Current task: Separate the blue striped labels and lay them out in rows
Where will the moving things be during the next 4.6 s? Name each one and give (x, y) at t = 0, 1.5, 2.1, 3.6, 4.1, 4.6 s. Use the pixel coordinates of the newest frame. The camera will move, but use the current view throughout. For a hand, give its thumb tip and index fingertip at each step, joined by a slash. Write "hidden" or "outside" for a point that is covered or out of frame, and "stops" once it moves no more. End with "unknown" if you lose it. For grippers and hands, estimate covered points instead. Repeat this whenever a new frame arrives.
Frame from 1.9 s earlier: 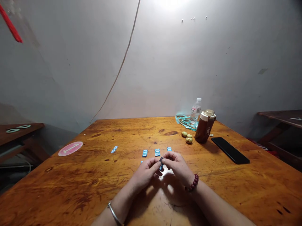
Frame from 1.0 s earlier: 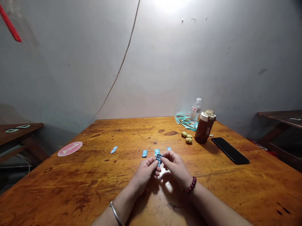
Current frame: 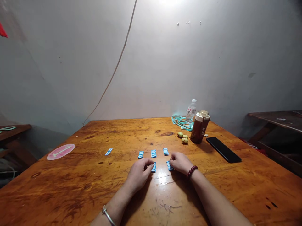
blue striped label stack: (169, 166) (164, 172) (164, 176) (167, 168) (169, 166) (168, 165)
left hand: (153, 164)/(155, 166) (161, 168)/(163, 176) (162, 173)/(164, 178) (160, 165)/(160, 168) (157, 165)/(159, 168) (171, 181)/(176, 173)
right hand: (173, 163)/(173, 163) (169, 169)/(167, 172) (168, 173)/(166, 174) (169, 162)/(168, 164) (170, 162)/(168, 164) (170, 162)/(167, 162)

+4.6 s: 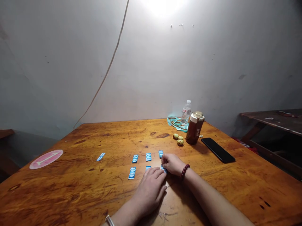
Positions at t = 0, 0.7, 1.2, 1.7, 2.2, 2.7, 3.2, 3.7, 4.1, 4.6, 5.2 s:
left hand: (166, 187)/(171, 178) (166, 186)/(168, 182) (165, 182)/(169, 176) (149, 167)/(153, 163) (147, 166)/(151, 164) (146, 165)/(149, 162) (146, 165)/(148, 162) (144, 163)/(146, 160) (131, 154)/(133, 158) (120, 152)/(122, 158) (146, 169)/(142, 157)
right hand: (166, 165)/(163, 165) (163, 159)/(159, 149) (162, 159)/(159, 150) (159, 153)/(162, 149) (160, 153)/(161, 151) (162, 153)/(162, 147) (163, 159)/(161, 152) (164, 156)/(162, 148) (167, 146)/(165, 146) (165, 147)/(164, 150) (150, 168)/(153, 156)

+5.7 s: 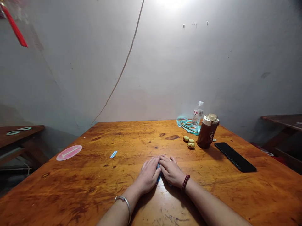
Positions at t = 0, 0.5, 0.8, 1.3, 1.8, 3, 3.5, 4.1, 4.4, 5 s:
pile of blue striped labels: (159, 174) (168, 184) (164, 179) (164, 175) (161, 179) (161, 184) stops
left hand: (160, 168)/(160, 156) (161, 173)/(163, 161) (154, 185)/(154, 168) (157, 167)/(158, 172) (157, 177)/(158, 174) (153, 168)/(152, 169) (150, 168)/(150, 172) (149, 170)/(150, 171) (156, 170)/(158, 166) (153, 166)/(153, 171)
right hand: (161, 164)/(157, 165) (163, 169)/(160, 172) (170, 185)/(169, 173) (170, 163)/(166, 162) (165, 171)/(162, 167) (167, 171)/(164, 170) (167, 170)/(165, 171) (168, 178)/(167, 176) (170, 174)/(167, 175) (166, 178)/(164, 175)

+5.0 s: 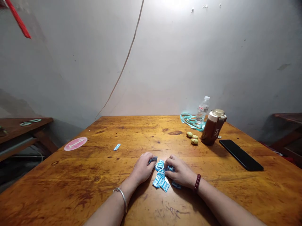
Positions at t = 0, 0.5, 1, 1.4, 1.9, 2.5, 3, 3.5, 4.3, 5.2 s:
small bunch of blue striped labels: (153, 159) (152, 157) (161, 165) (164, 166) (152, 156) (154, 157) (157, 160) (163, 164) (164, 164) (160, 163)
left hand: (155, 160)/(155, 165) (153, 157)/(156, 157) (161, 162)/(164, 167) (165, 164)/(167, 171) (153, 152)/(154, 157) (155, 154)/(156, 159) (158, 157)/(159, 163) (164, 162)/(164, 167) (165, 164)/(166, 169) (161, 161)/(162, 164)
right hand: (168, 172)/(166, 169) (170, 168)/(168, 169) (168, 166)/(165, 169) (169, 163)/(166, 164) (167, 165)/(165, 165) (167, 170)/(167, 168) (169, 163)/(165, 165) (168, 162)/(165, 160) (169, 166)/(166, 162) (167, 163)/(168, 167)

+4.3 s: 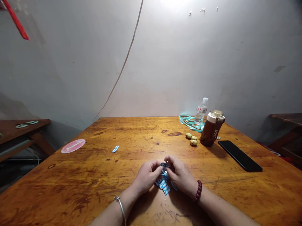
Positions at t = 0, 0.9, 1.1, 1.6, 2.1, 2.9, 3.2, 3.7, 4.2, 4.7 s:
small bunch of blue striped labels: (163, 166) (159, 165) (162, 168) (162, 169) (162, 168) (148, 151) (144, 150) (151, 154) (148, 152) (149, 152)
left hand: (164, 166)/(165, 171) (161, 162)/(161, 166) (165, 166)/(165, 169) (164, 165)/(167, 170) (165, 166)/(167, 168) (149, 153)/(149, 152) (146, 151)/(146, 152) (152, 155)/(150, 157) (150, 154)/(149, 154) (150, 154)/(150, 153)
right hand: (169, 168)/(165, 163) (166, 165)/(167, 169) (165, 168)/(167, 171) (167, 166)/(167, 168) (166, 165)/(168, 169) (174, 156)/(172, 157) (174, 163)/(173, 164) (175, 165)/(175, 167) (176, 158)/(174, 159) (180, 159)/(176, 156)

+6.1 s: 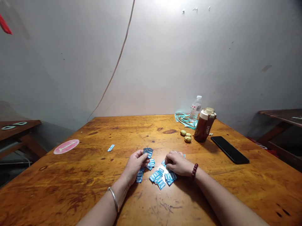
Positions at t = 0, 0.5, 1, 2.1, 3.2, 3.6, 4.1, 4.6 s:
small bunch of blue striped labels: (148, 153) (149, 152) (149, 152) (155, 157) (157, 159) (157, 159) (158, 160) (159, 162)
left hand: (149, 154)/(149, 155) (150, 154)/(150, 155) (150, 154)/(150, 155) (156, 158)/(156, 158) (156, 158)/(158, 160) (157, 159)/(159, 160) (156, 159)/(161, 162) (156, 158)/(163, 161)
right hand: (168, 164)/(166, 164) (164, 158)/(163, 156) (167, 153)/(165, 154) (163, 157)/(160, 151) (162, 156)/(164, 160) stops

